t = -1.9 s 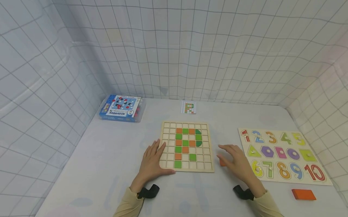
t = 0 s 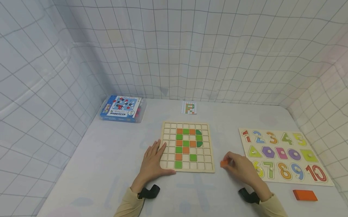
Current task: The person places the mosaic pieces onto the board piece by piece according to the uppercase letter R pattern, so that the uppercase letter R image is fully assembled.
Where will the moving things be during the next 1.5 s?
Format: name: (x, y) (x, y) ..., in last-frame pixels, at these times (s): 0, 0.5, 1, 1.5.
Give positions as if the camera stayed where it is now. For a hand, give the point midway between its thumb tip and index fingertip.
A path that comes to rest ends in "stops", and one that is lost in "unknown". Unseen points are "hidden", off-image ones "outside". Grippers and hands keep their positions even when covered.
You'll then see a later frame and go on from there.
orange square mosaic tile: (224, 163) (214, 163) (203, 164) hidden
right hand: (218, 164) (209, 164) (196, 165) unknown

